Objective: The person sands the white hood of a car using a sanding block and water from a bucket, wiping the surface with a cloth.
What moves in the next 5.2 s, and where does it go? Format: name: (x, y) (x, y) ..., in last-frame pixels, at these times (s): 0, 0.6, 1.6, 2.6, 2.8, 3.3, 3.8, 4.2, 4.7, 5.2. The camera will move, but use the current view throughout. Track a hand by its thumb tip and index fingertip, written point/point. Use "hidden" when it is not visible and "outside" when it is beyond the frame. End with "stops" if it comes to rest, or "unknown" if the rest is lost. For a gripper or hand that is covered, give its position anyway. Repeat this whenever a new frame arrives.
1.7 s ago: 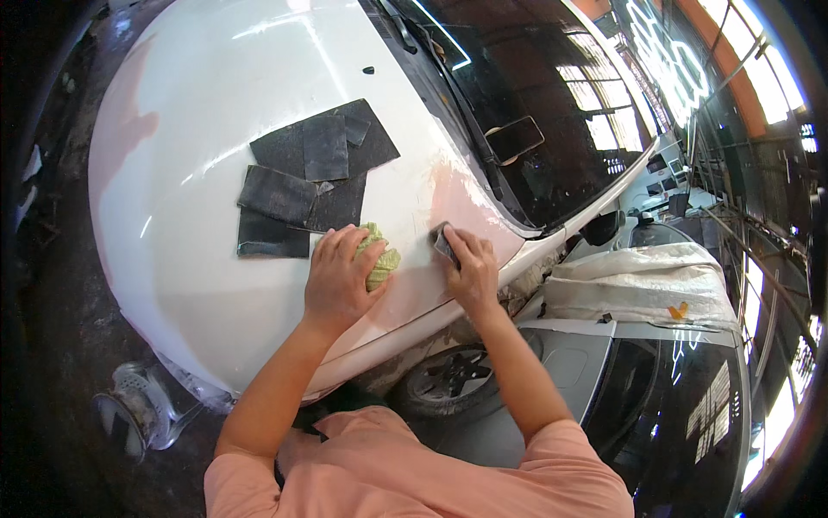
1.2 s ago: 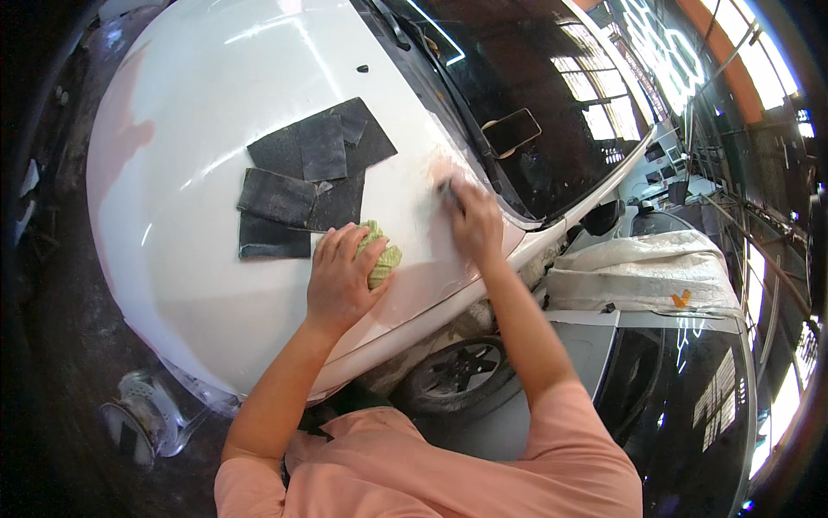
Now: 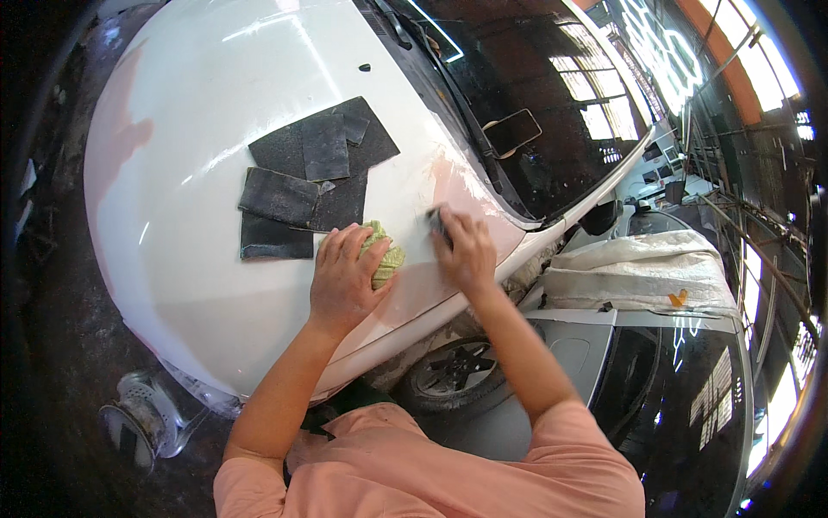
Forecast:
yellow-green cloth: (383, 254) (393, 258) (389, 259) (500, 210) (534, 238) (408, 287) (238, 431) (143, 454) stops
sanding block wrapped in dark sandpaper: (440, 225) (458, 170) (429, 220) (512, 325) (522, 314) (507, 305) (476, 291) (259, 378) (129, 416) (173, 421)
left hand: (391, 273)/(385, 240) (400, 279)/(396, 246) (383, 272)/(381, 237) (485, 220)/(482, 196) (511, 249)/(517, 224) (394, 305)/(404, 277) (236, 429)/(214, 423) (142, 449)/(137, 448) (162, 417)/(163, 414) (168, 433)/(166, 423)
right hand: (439, 231)/(446, 213) (453, 181)/(463, 165) (432, 235)/(435, 210) (516, 319)/(512, 304) (526, 312)/(521, 296) (511, 303)/(504, 286) (484, 283)/(473, 271) (265, 391)/(248, 368) (132, 421)/(133, 410) (145, 427)/(149, 421)

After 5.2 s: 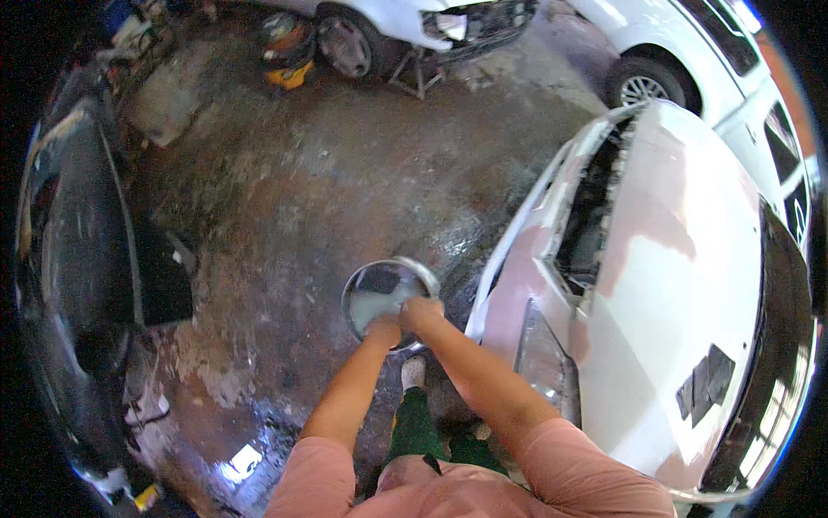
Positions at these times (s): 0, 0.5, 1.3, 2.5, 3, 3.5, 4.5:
yellow-green cloth: (392, 329) (390, 327) (690, 430) (732, 401) stops
sanding block wrapped in dark sandpaper: (462, 364) (519, 430) (570, 517) outside outside outside outside
left hand: (395, 332)/(398, 323) (392, 343)/(401, 327) (684, 444)/(700, 437) (713, 440)/(726, 432) outside outside/(604, 513) outside/(610, 516)
right hand: (405, 317)/(409, 316) (513, 444)/(515, 432) outside/(568, 516) outside outside outside outside

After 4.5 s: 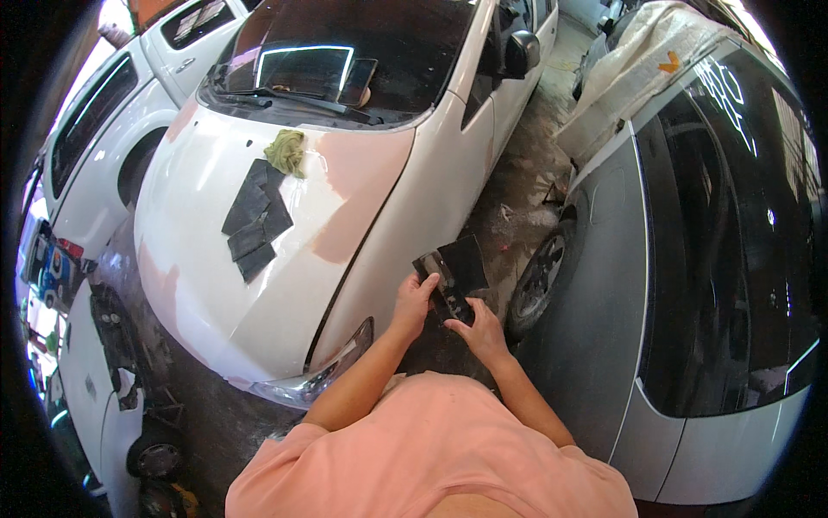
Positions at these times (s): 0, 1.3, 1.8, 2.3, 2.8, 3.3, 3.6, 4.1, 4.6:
sanding block wrapped in dark sandpaper: (450, 281) (370, 184) (381, 152) (384, 151) (391, 145) (406, 138) (398, 144) (408, 140) (385, 170)
left hand: (434, 275)/(437, 272) (362, 166)/(361, 166) (386, 166)/(386, 150) (391, 159)/(390, 141) (397, 158)/(401, 143) (405, 150)/(409, 133) (400, 152)/(404, 137) (405, 156)/(410, 140) (385, 180)/(389, 165)
right hand: (450, 322)/(469, 298) (381, 220)/(379, 180) (428, 112)/(438, 87) (418, 89)/(422, 74) (419, 88)/(424, 70) (420, 87)/(422, 73) (420, 88)/(422, 76) stops

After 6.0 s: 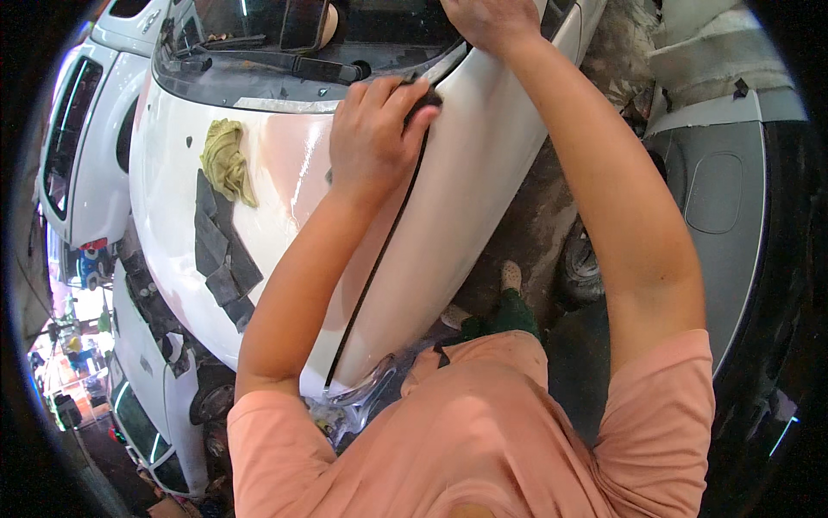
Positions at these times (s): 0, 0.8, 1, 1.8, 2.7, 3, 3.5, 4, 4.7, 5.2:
sanding block wrapped in dark sandpaper: (422, 100) (410, 122) (373, 159) (381, 137) (412, 96) (360, 97) (372, 103) (313, 97) (279, 88) (277, 134)
left hand: (425, 118)/(417, 93) (416, 133)/(412, 103) (385, 166)/(383, 135) (388, 147)/(385, 118) (419, 105)/(411, 80) (376, 107)/(365, 89) (393, 108)/(374, 95) (326, 93)/(307, 89) (273, 46)/(207, 69) (249, 126)/(232, 144)
right hand: outside outside outside outside outside outside outside (452, 4)/outside (372, 54)/(336, 4) (286, 132)/(258, 123)

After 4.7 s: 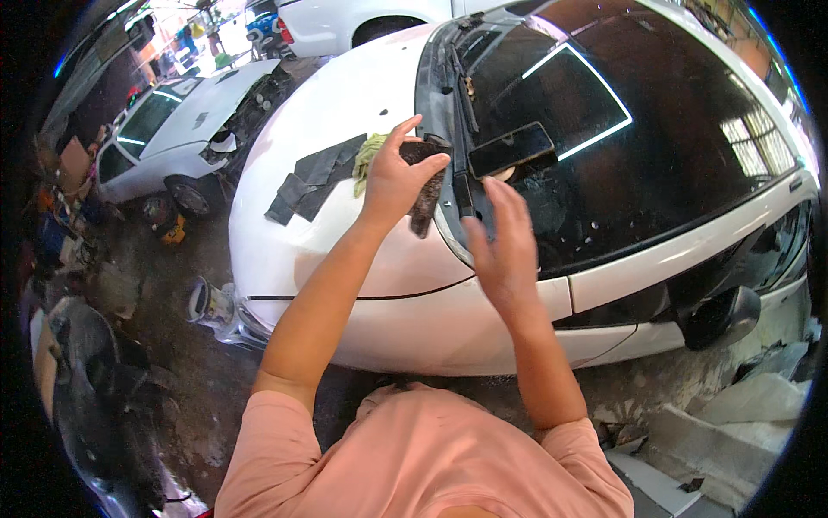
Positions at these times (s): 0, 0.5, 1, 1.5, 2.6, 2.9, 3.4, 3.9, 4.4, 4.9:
yellow-green cloth: (369, 158) (369, 158) (373, 143) (425, 144) (302, 222) (307, 219) (306, 220) (309, 218) (307, 219) (316, 215)
sanding block wrapped in dark sandpaper: (426, 179) (402, 189) (417, 233) (442, 253) (438, 258) (400, 230) (442, 260) (405, 228) (437, 253) (400, 233)
left hand: (449, 159)/(419, 119) (400, 166)/(386, 156) (389, 145)/(366, 120) (437, 153)/(426, 135) (314, 223)/(291, 214) (318, 225)/(294, 217) (317, 224)/(293, 217) (315, 223)/(291, 218) (315, 222)/(291, 216) (322, 219)/(296, 213)
right hand: (469, 225)/(488, 184) (404, 198)/(401, 176) (437, 246)/(414, 227) (449, 265)/(432, 239) (438, 265)/(421, 243) (420, 248)/(402, 227) (448, 266)/(424, 250) (420, 244)/(403, 227) (440, 256)/(420, 241) (414, 247)/(397, 230)

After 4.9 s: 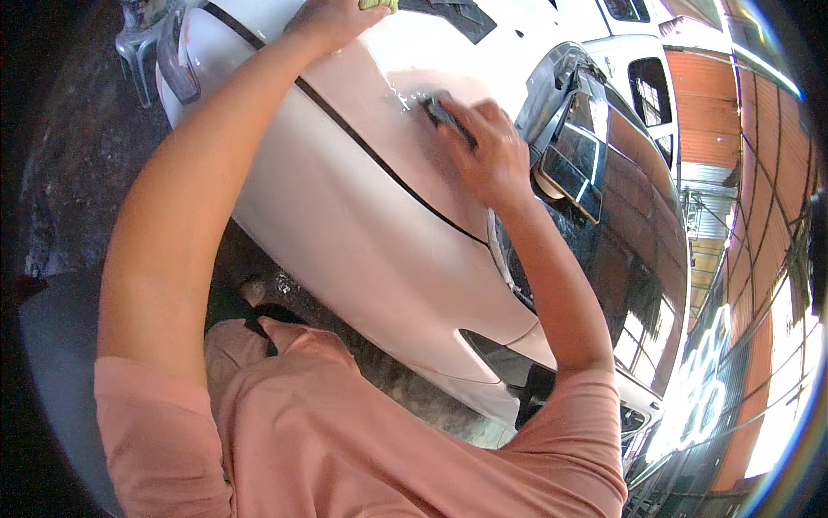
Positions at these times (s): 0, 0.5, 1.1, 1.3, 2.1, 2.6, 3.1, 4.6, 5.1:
yellow-green cloth: (378, 5) outside (376, 5) (373, 3) (373, 3) outside outside outside outside
sanding block wrapped in dark sandpaper: (448, 119) (425, 125) (465, 118) (457, 182) (461, 125) (463, 119) (460, 179) (447, 165) (454, 157)
right hand: (444, 146)/(447, 114) (428, 158)/(426, 123) (460, 145)/(458, 113) (456, 187)/(454, 156) (459, 135)/(463, 113) (457, 143)/(464, 121) (455, 184)/(459, 152) (449, 166)/(454, 137) (454, 156)/(461, 133)

